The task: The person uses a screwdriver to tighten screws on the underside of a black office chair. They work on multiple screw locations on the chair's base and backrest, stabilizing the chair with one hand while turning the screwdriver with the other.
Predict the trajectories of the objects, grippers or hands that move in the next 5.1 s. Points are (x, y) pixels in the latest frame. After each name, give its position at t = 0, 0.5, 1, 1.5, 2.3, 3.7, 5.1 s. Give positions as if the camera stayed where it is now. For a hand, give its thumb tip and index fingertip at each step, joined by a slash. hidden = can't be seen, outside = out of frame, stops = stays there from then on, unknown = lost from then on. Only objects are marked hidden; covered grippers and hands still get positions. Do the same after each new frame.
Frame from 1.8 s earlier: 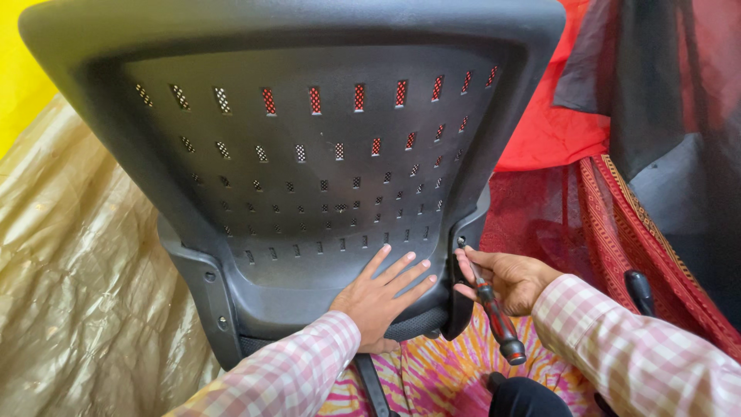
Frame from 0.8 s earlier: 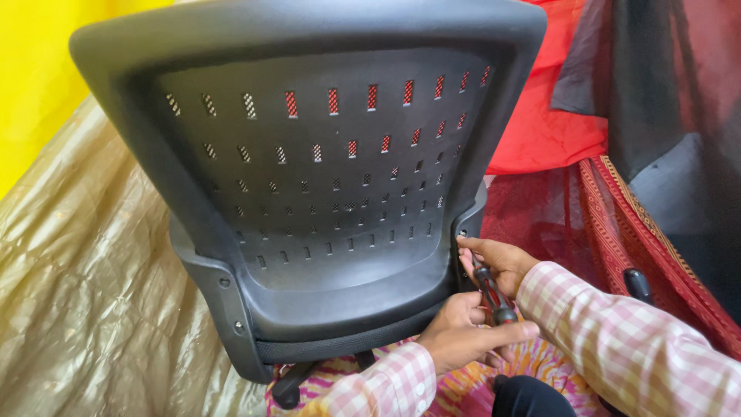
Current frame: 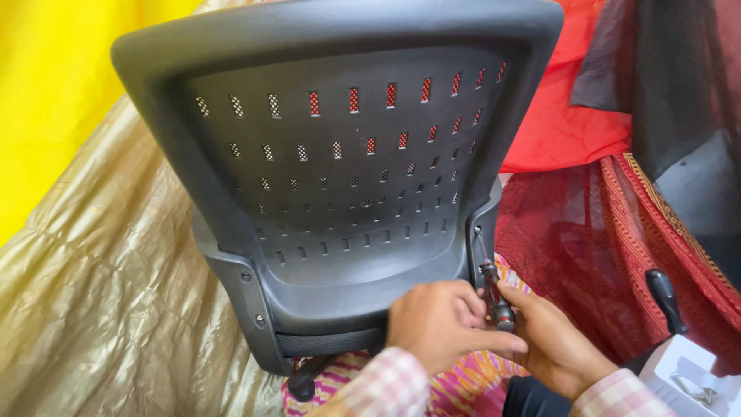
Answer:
black office chair: (353, 195) (359, 192) (363, 188) (362, 177) (367, 179) (346, 190) (352, 186)
red and black screwdriver: (494, 295) (513, 278) (526, 264) (513, 257) (522, 270) (515, 263) (525, 256)
left hand: (507, 334)/(465, 317) (271, 268)/(245, 278) (271, 268)/(248, 268) (272, 261)/(251, 261) (272, 262)/(253, 264) (483, 213)/(487, 229) (482, 211)/(487, 224)
right hand: (507, 282)/(483, 300) (524, 274)/(520, 299) (519, 253)/(526, 260) (521, 253)/(520, 263) (528, 261)/(512, 268) (522, 261)/(517, 256) (531, 260)/(528, 258)

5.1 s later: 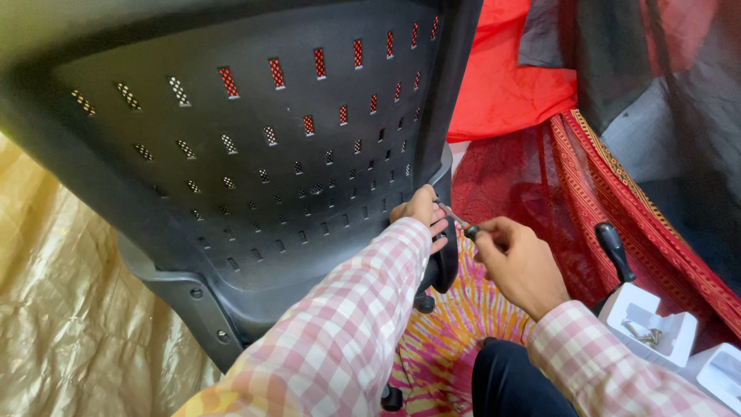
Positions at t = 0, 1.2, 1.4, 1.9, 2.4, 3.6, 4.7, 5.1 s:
red and black screwdriver: (475, 234) (484, 230) (478, 225) (483, 223) (483, 229) (493, 217) (487, 225) (498, 224)
left hand: (432, 192)/(439, 205) (431, 200)/(434, 189) (431, 193)/(432, 190) (436, 182)/(436, 187) (442, 181)/(445, 181) (443, 180)/(439, 181) stops
right hand: (481, 238)/(479, 236) (477, 235)/(489, 228) (485, 227)/(484, 237) (488, 220)/(488, 237) (491, 223)/(480, 238) (487, 219)/(491, 222) (489, 225)/(488, 227) (506, 210)/(480, 221)

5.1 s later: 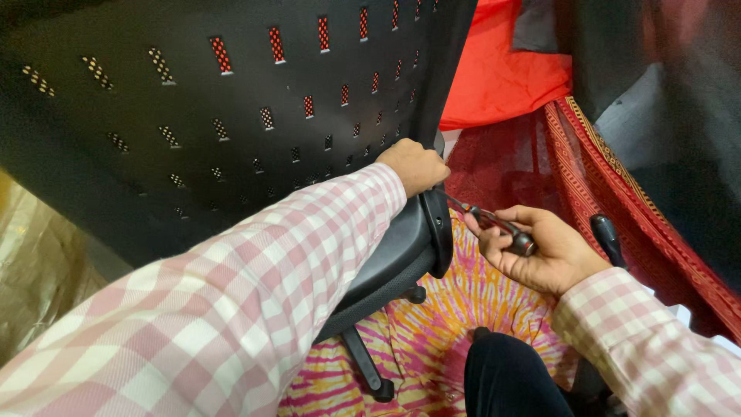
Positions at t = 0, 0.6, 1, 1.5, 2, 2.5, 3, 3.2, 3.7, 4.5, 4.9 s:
red and black screwdriver: (491, 221) (491, 216) (486, 210) (490, 211) (484, 209) (508, 229) (500, 236) (501, 247) (501, 247) (596, 293) (687, 316)
metal screw: hidden hidden (436, 181) (432, 181) hidden hidden hidden hidden hidden (567, 319) (646, 358)
left hand: (430, 178)/(428, 177) (434, 173)/(434, 174) (422, 203)/(435, 180) (423, 232)/(429, 178) (429, 183)/(438, 173) (436, 179)/(432, 171) (433, 183)/(436, 174) (435, 182)/(432, 177) (435, 176)/(425, 183) (553, 311)/(549, 309) (619, 361)/(597, 333)
right hand: (499, 207)/(473, 218) (498, 205)/(485, 212) (496, 208)/(488, 210) (497, 201)/(488, 217) (480, 220)/(481, 204) (504, 240)/(507, 225) (497, 245)/(498, 231) (500, 255)/(499, 242) (500, 254)/(502, 241) (566, 325)/(562, 316) (657, 360)/(652, 349)

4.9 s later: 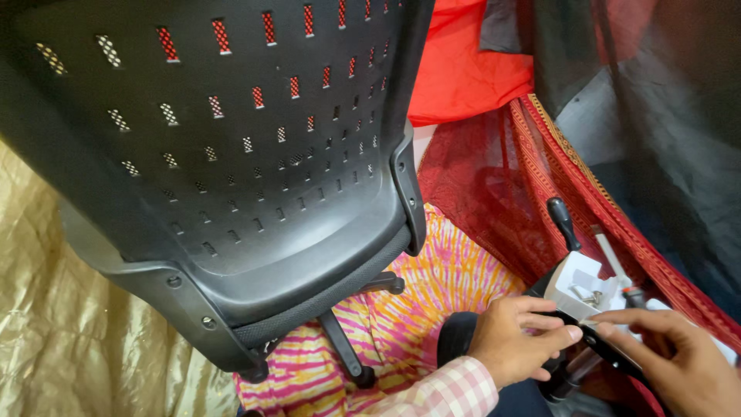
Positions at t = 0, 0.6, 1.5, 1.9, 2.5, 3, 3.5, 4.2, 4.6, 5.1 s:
black office chair: (284, 151) (284, 151) (284, 151) (284, 151) (284, 151) (271, 151) (257, 156) (279, 154) stops
red and black screwdriver: (632, 295) (713, 289) (692, 289) (692, 287) (624, 297) (460, 260) (454, 284) (447, 297) (445, 295) (441, 299)
metal screw: (588, 326) (679, 330) (662, 329) (674, 335) stops
left hand: (571, 335)/(554, 312) (526, 338)/(525, 329) (522, 345)/(521, 337) (521, 342)/(522, 335) (495, 323)/(495, 314) (288, 285)/(241, 249) (376, 266)/(369, 233) (400, 233)/(394, 212) (403, 236)/(392, 215) (411, 255)/(392, 221)
right hand: (607, 336)/(602, 326) (678, 323)/(669, 319) (667, 323)/(666, 321) (681, 322)/(660, 310) (598, 328)/(587, 309) (448, 271)/(452, 243) (445, 295)/(446, 267) (453, 288)/(440, 277) (456, 285)/(440, 281) (428, 274)/(430, 289)

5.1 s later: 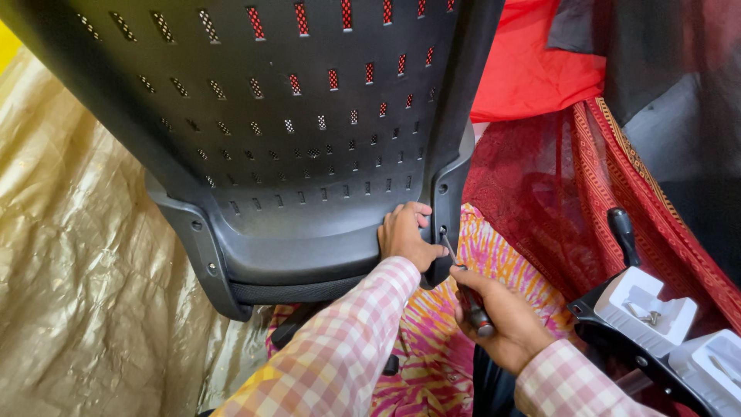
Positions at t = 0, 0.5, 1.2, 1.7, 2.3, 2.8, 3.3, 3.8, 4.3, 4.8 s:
black office chair: (322, 138) (322, 138) (322, 135) (334, 143) (331, 150) (330, 148) (326, 150) (328, 146) (333, 145) (327, 146)
red and black screwdriver: (469, 299) (470, 298) (480, 292) (476, 301) (474, 293) (493, 280) (474, 272) (487, 265) (497, 277) (486, 272)
left hand: (443, 251)/(428, 215) (441, 253)/(427, 219) (444, 219)/(428, 167) (450, 218)/(432, 204) (450, 219)/(443, 203) (448, 217)/(445, 207) (444, 221)/(443, 208) (437, 238)/(439, 207) (440, 234)/(440, 208) (437, 233)/(441, 217)
right hand: (458, 272)/(459, 287) (463, 266)/(444, 280) (452, 262)/(459, 276) (466, 269)/(451, 274) (478, 277)/(464, 272) (506, 272)/(478, 267) (488, 282)/(477, 290) (506, 260)/(501, 267) (494, 265)/(484, 271) (484, 276)/(480, 281)

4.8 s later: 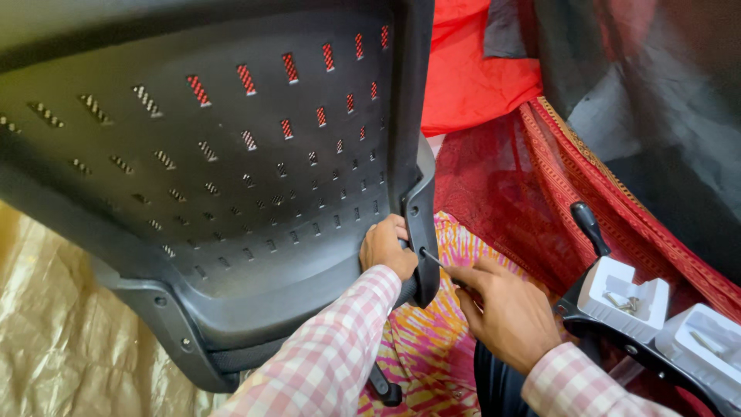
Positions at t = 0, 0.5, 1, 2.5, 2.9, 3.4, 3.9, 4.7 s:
red and black screwdriver: (460, 281) (532, 286) (619, 282) (608, 283) (542, 284) stops
black-handled screwdriver: (589, 227) (589, 227) (589, 227) (589, 227) (581, 218) (644, 209) (485, 300) (468, 300)
left hand: (408, 250)/(409, 234) (404, 248)/(407, 231) (401, 249)/(404, 231) (402, 249)/(405, 231) (401, 248)/(402, 230) (399, 247)/(400, 228) (416, 236)/(400, 224) (411, 233)/(400, 226)
right hand: (459, 286)/(457, 291) (529, 294)/(535, 284) (622, 281)/(626, 271) (598, 291)/(609, 276) (574, 232)/(596, 215) (643, 252)/(638, 247) (508, 303)/(506, 296) (491, 308)/(493, 304)

